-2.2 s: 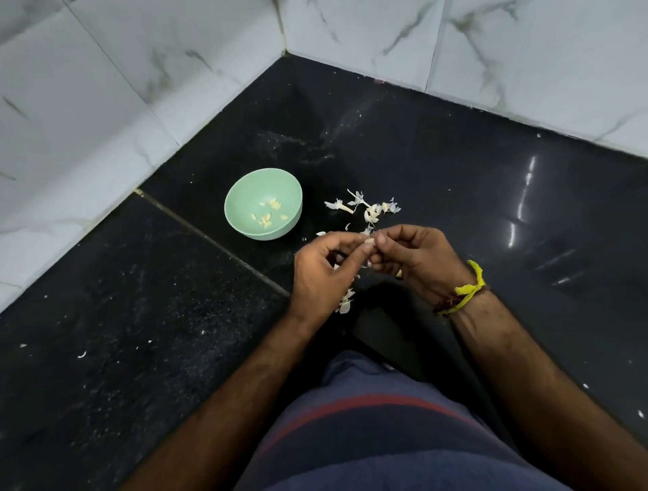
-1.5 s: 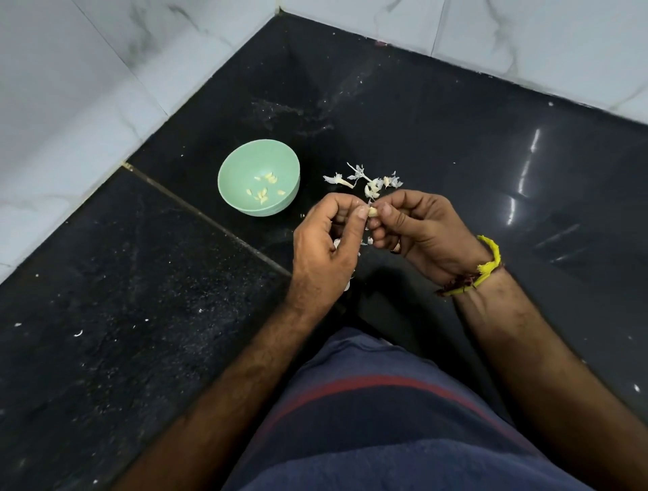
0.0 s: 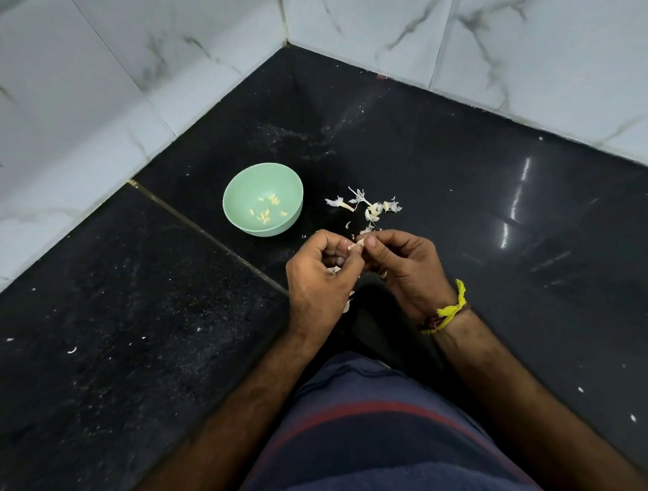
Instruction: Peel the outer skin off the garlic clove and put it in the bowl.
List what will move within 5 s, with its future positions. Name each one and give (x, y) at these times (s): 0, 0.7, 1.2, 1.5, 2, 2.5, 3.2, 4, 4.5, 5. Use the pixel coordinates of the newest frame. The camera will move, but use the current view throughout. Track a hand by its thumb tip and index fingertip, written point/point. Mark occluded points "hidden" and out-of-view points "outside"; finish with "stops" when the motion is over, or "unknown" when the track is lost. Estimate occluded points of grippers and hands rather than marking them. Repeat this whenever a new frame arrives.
small garlic clove: (359, 243) (368, 242) (360, 245) (360, 247) (360, 249) (360, 255) (357, 255) (358, 253) (357, 250) (354, 256)
left hand: (360, 247)/(353, 251) (359, 246)/(359, 243) (353, 250)/(353, 247) (352, 254)/(352, 251) (350, 250)/(355, 248) (352, 260)/(355, 252) (351, 257)/(353, 256) (348, 252)/(350, 256) stops
right hand: (368, 239)/(358, 240) (375, 244)/(363, 241) (361, 253)/(356, 244) (360, 254)/(356, 248) (364, 251)/(357, 242) (365, 258)/(358, 253) (363, 256)/(357, 249) (359, 258)/(354, 247) (355, 257)/(358, 244) (352, 263)/(355, 253)

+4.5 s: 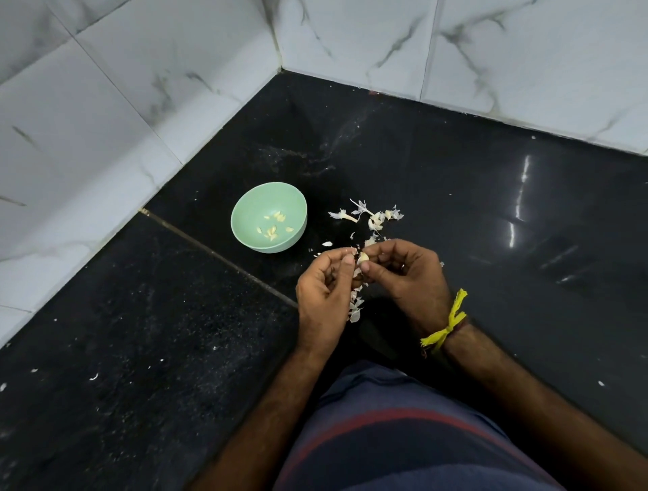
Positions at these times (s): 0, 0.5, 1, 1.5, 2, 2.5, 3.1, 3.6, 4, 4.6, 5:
small garlic clove: (362, 258) (361, 264) (361, 267) (361, 274) (360, 276) (361, 277) (362, 267) (379, 251) (355, 238) (286, 200) (289, 236)
left hand: (350, 259)/(353, 253) (352, 263)/(356, 264) (354, 266)/(363, 265) (354, 269)/(367, 270) (349, 271)/(362, 276) (352, 270)/(358, 275) (343, 261)/(356, 266) (334, 257)/(340, 260) (328, 268)/(329, 281) (336, 277)/(334, 279) (333, 268)/(331, 278)
right hand: (361, 266)/(364, 253) (359, 271)/(361, 262) (363, 270)/(360, 260) (364, 273)/(358, 264) (364, 279)/(360, 270) (369, 276)/(362, 274) (367, 271)/(366, 264) (377, 256)/(382, 248) (354, 241)/(358, 237) (282, 202)/(281, 199) (310, 198)/(303, 193)

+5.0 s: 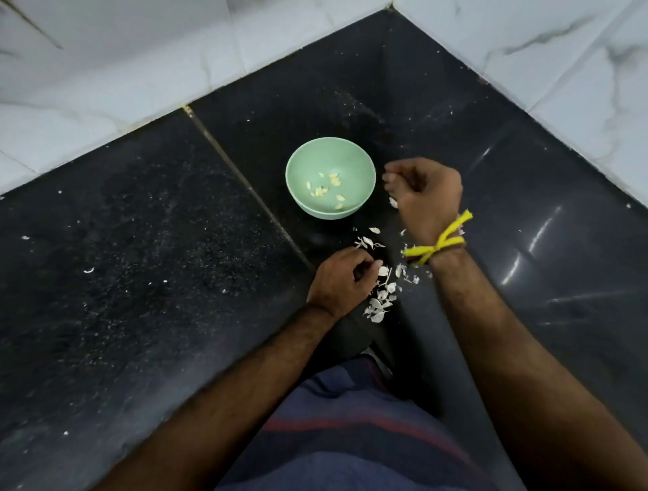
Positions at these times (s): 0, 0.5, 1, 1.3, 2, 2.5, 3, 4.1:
small garlic clove: hidden hidden hidden hidden (430, 286) hidden hidden (422, 297)
left hand: (377, 261)/(369, 269) (391, 266)/(380, 275) (388, 272)/(390, 266) (386, 272)/(390, 263) (393, 270)/(387, 268) (396, 286)/(389, 287) (395, 285)/(390, 282) (397, 289)/(402, 277)
right hand: (390, 180)/(385, 171) (471, 261)/(466, 254) (458, 225)/(452, 223) (447, 220)/(445, 221) (430, 288)/(432, 289) (413, 304)/(415, 301) (415, 305)/(413, 302) (423, 296)/(427, 298)

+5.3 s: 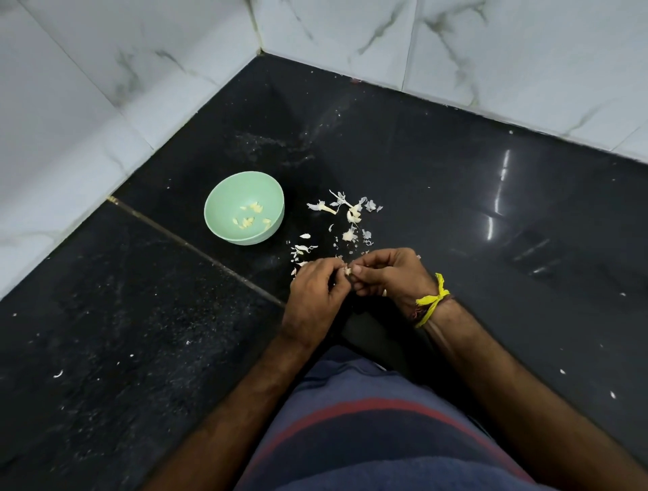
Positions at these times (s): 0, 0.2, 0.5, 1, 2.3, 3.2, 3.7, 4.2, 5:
small garlic clove: (348, 271) (347, 267) (349, 270) (346, 263) (341, 259) (332, 259) (331, 253) (345, 250) (340, 261)
left hand: (340, 271)/(339, 270) (339, 267)/(341, 269) (341, 270)/(343, 271) (336, 262)/(339, 259) (331, 261)/(338, 262) (322, 253)/(327, 262) (323, 252)/(324, 259) (325, 250)/(329, 242) (329, 267)/(329, 265)
right hand: (351, 272)/(350, 270) (352, 270)/(351, 262) (355, 271)/(349, 270) (351, 264)/(346, 260) (346, 261)/(342, 255) (337, 257)/(332, 253) (335, 256)/(329, 251) (350, 252)/(340, 247) (339, 265)/(337, 253)

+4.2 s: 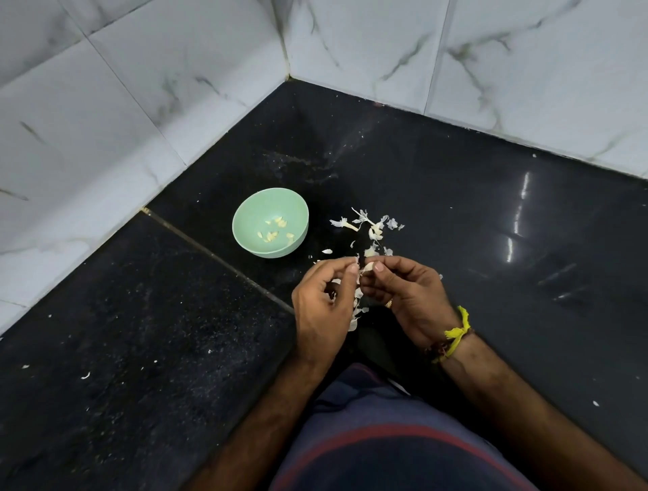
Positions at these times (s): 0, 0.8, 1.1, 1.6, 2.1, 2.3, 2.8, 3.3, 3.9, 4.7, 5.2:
small garlic clove: (369, 266) (363, 277) (362, 280) (362, 277) (361, 274) (360, 274) (362, 275) (367, 274) (341, 253) (285, 243) hidden
left hand: (350, 265)/(354, 258) (354, 283)/(353, 281) (354, 286)/(356, 287) (360, 281)/(363, 282) (360, 282)/(364, 283) (361, 280)/(363, 280) (357, 275)/(359, 277) (345, 277)/(346, 279) (331, 279)/(330, 289) (328, 292)/(327, 292) (340, 282)/(330, 291)
right hand: (375, 269)/(364, 263) (364, 281)/(361, 270) (364, 283)/(360, 271) (366, 280)/(358, 268) (364, 280)/(359, 270) (364, 278)/(363, 274) (370, 274)/(364, 266) (371, 274)/(369, 269) (339, 250)/(338, 247) (379, 238)/(372, 232) (400, 245)/(394, 239)

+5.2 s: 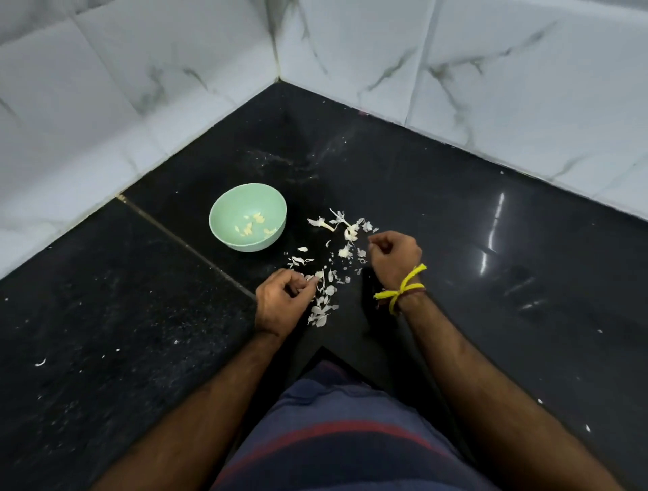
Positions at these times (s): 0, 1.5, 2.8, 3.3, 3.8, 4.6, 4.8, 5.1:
small garlic clove: hidden hidden hidden hidden (347, 289) (343, 291) (341, 290) (333, 287)
left hand: (313, 278)/(302, 286) (325, 289)/(322, 283) (323, 290)/(324, 286) (324, 293)/(328, 286) (341, 290)/(342, 284) (334, 292)/(337, 291) (332, 289)/(337, 287) (327, 284)/(329, 290)
right hand: (372, 245)/(367, 240) (348, 294)/(347, 294) (345, 301)/(346, 287) (345, 288)/(348, 289) (349, 286)/(348, 290) (343, 285)/(340, 289) (340, 284)/(336, 286) (333, 281)/(328, 282)

